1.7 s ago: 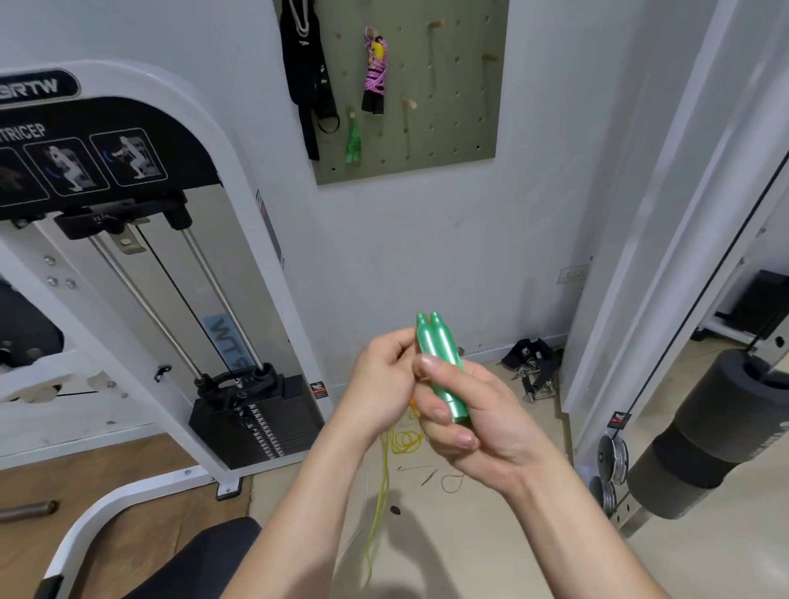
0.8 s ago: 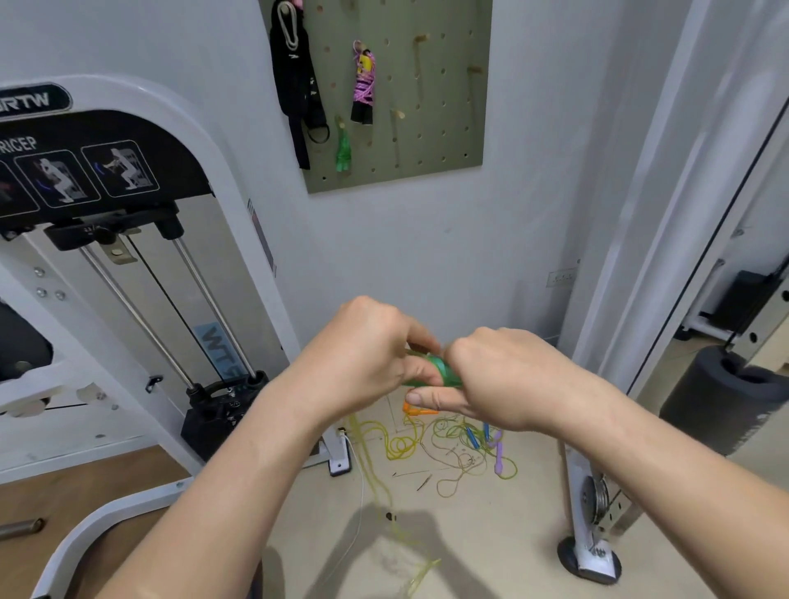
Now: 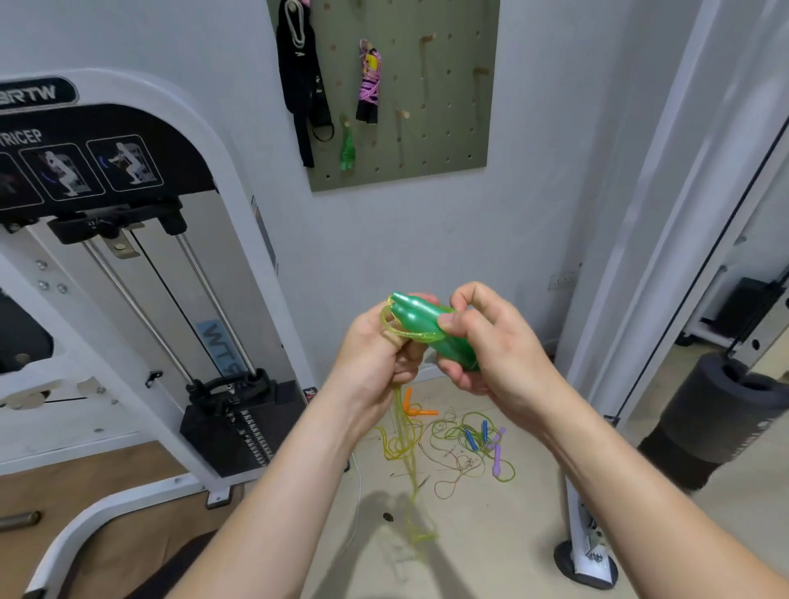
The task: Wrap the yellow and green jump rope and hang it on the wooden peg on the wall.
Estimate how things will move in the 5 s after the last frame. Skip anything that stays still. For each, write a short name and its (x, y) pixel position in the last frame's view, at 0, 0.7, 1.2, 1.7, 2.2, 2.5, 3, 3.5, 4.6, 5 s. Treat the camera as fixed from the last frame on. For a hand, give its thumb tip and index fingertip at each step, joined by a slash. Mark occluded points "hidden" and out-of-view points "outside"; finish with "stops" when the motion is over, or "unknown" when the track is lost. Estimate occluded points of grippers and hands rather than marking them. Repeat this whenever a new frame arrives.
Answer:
yellow and green jump rope: (429, 329) (427, 332) (425, 327) (426, 325) (413, 354) (411, 343) (405, 330) (432, 306) (407, 334) (425, 319)
left hand: (425, 319)/(435, 321) (425, 328)/(433, 348) (420, 337)/(412, 356) (402, 334)/(391, 331) (422, 344)/(415, 326) (437, 319)/(423, 319) (423, 306)/(404, 317) (399, 346)/(395, 357) (413, 275)/(403, 312) (398, 326)/(411, 328)
right hand: (441, 316)/(462, 314) (439, 324)/(453, 331) (425, 344)/(445, 325) (412, 331)/(437, 315) (409, 337)/(433, 336) (417, 281)/(440, 326) (411, 296)/(435, 320) (424, 295)/(457, 300) (435, 276)/(428, 325) (461, 283)/(453, 314)

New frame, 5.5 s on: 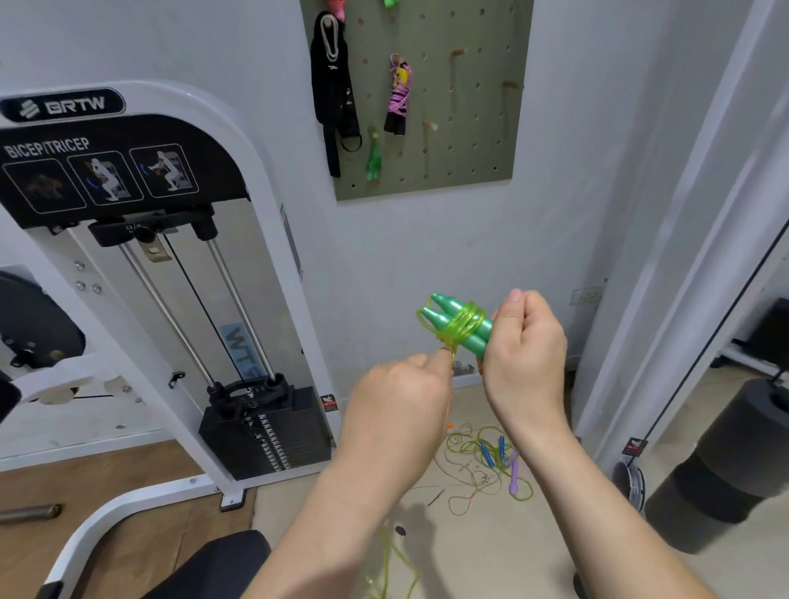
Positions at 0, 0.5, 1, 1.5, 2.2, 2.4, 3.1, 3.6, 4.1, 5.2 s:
yellow and green jump rope: (461, 326) (439, 381) (443, 380) (442, 342) (421, 332) (420, 317) (437, 338) (432, 388) (413, 336) (434, 406)
left hand: (442, 396)/(439, 385) (460, 363)/(434, 356) (452, 336)/(449, 348) (438, 350)/(443, 354) (427, 337)/(433, 371) (423, 329)/(431, 359) (435, 347)/(414, 352) (450, 354)/(433, 362) (419, 336)/(433, 340) (445, 357)/(439, 365)
right hand: (514, 290)/(505, 329) (440, 312)/(464, 341) (443, 300)/(475, 339) (481, 268)/(464, 308) (442, 294)/(452, 330) (441, 316)/(449, 315) (441, 335)/(437, 318) (444, 354)/(430, 344) (436, 330)/(455, 321) (441, 346)/(438, 347)

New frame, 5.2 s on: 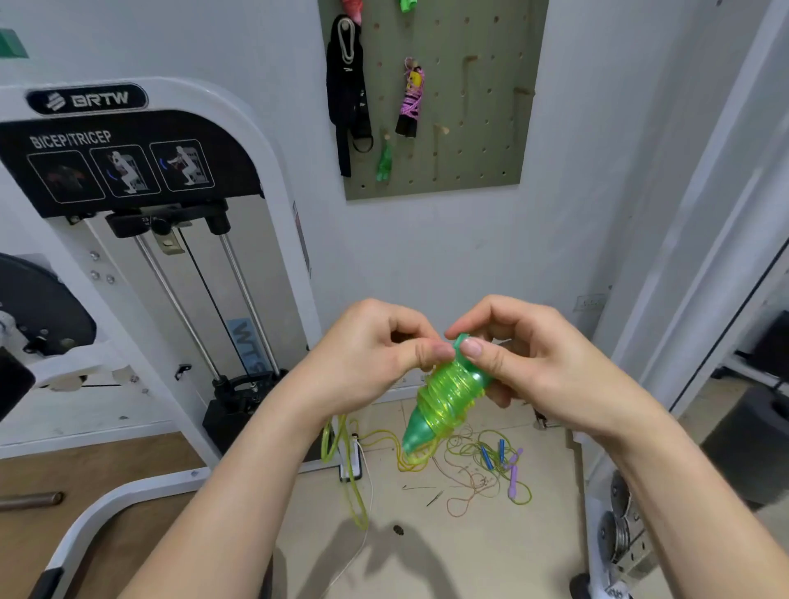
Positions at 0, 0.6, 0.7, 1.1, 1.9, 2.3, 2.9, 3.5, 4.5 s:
yellow and green jump rope: (446, 395) (435, 360) (425, 346) (449, 374) (458, 345) (466, 325) (459, 366) (456, 369) (445, 392)
left hand: (457, 349)/(451, 356) (422, 317)/(418, 328) (414, 310)/(408, 311) (417, 389)/(423, 366) (437, 326)/(443, 320) (437, 326)/(434, 325) (434, 364)/(430, 367) (434, 373)/(424, 367) (411, 363)/(413, 365)
right hand: (455, 338)/(451, 339) (447, 318)/(444, 306) (430, 336)/(420, 322) (462, 360)/(417, 337) (437, 349)/(448, 328) (455, 325)/(459, 307) (451, 370)/(445, 343) (419, 335)/(431, 354) (429, 356)/(404, 352)

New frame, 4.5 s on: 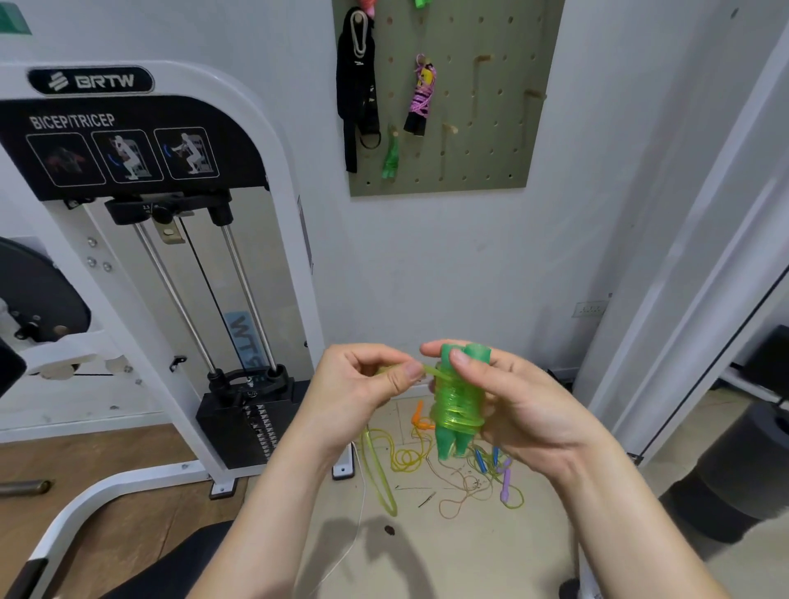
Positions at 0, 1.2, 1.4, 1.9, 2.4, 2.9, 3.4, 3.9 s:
yellow and green jump rope: (459, 399) (455, 366) (437, 378) (467, 388) (498, 366) (497, 350) (488, 345) (475, 354)
left hand: (423, 367)/(425, 370) (433, 387)/(420, 397) (429, 348)/(426, 356) (459, 353)/(465, 354) (459, 366)/(466, 354) (470, 391)/(484, 368) (454, 379)/(497, 372) (469, 406)/(467, 393)
right hand: (444, 361)/(417, 356) (465, 355)/(474, 352) (452, 364)/(456, 355) (465, 323)/(453, 329) (481, 307)/(483, 321) (492, 301)/(492, 326) (489, 288)/(478, 318) (460, 296)/(447, 312)

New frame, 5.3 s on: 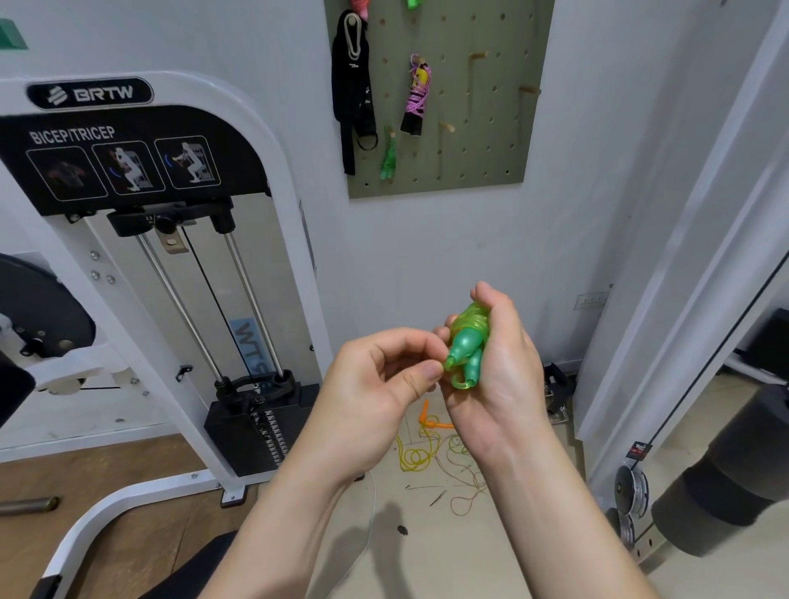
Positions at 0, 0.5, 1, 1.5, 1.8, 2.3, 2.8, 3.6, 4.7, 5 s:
yellow and green jump rope: (467, 342) (397, 357) (415, 312) (512, 244) (539, 215) (499, 229) (436, 191) (345, 150) (437, 46) (433, 11)
left hand: (444, 363)/(454, 359) (370, 392)/(373, 351) (367, 353)/(380, 353) (484, 306)/(457, 328) (485, 235)/(483, 269) (468, 179)/(474, 211) (402, 171)/(410, 187) (326, 132)/(332, 139) (431, 13)/(427, 16) outside
right hand: (473, 284)/(467, 295) (431, 303)/(432, 314) (426, 275)/(443, 279) (495, 228)/(517, 227) (508, 209)/(533, 207) (486, 229)/(481, 201) (418, 213)/(425, 210) (333, 156)/(346, 156) (430, 16)/(426, 23) outside

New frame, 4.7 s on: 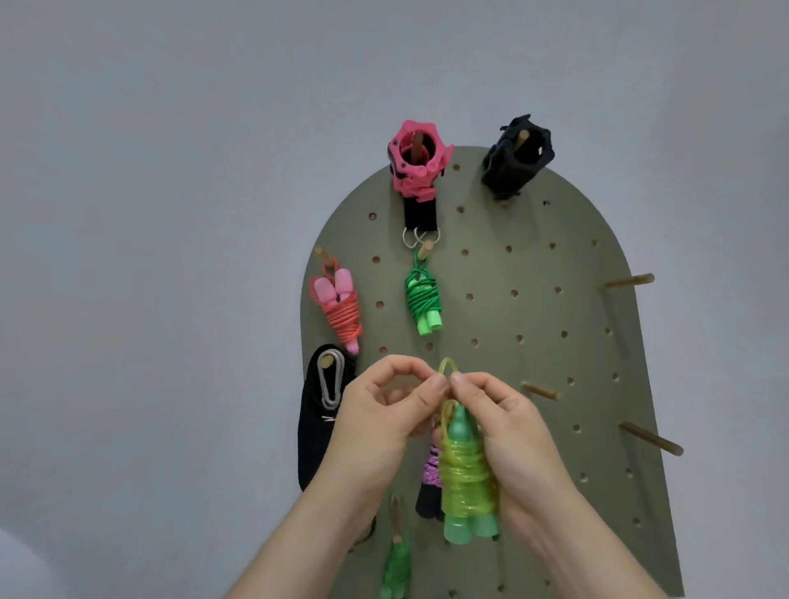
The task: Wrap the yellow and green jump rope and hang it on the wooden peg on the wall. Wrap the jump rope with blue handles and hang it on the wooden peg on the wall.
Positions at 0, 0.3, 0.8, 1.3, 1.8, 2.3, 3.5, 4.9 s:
yellow and green jump rope: (466, 472) (449, 378) (505, 321) (652, 320) (654, 327) (625, 325) (625, 323) hidden
left hand: (444, 387)/(438, 388) (429, 297)/(418, 306) (500, 272)/(503, 255) (637, 278)/(647, 267) (635, 288)/(636, 274) (602, 288)/(604, 288) (575, 353)/(595, 353) unknown
right hand: (444, 385)/(436, 395) (438, 308)/(434, 319) (515, 276)/(511, 268) (654, 274)/(646, 266) (642, 290)/(626, 282) (604, 303)/(603, 295) (580, 355)/(569, 358) unknown

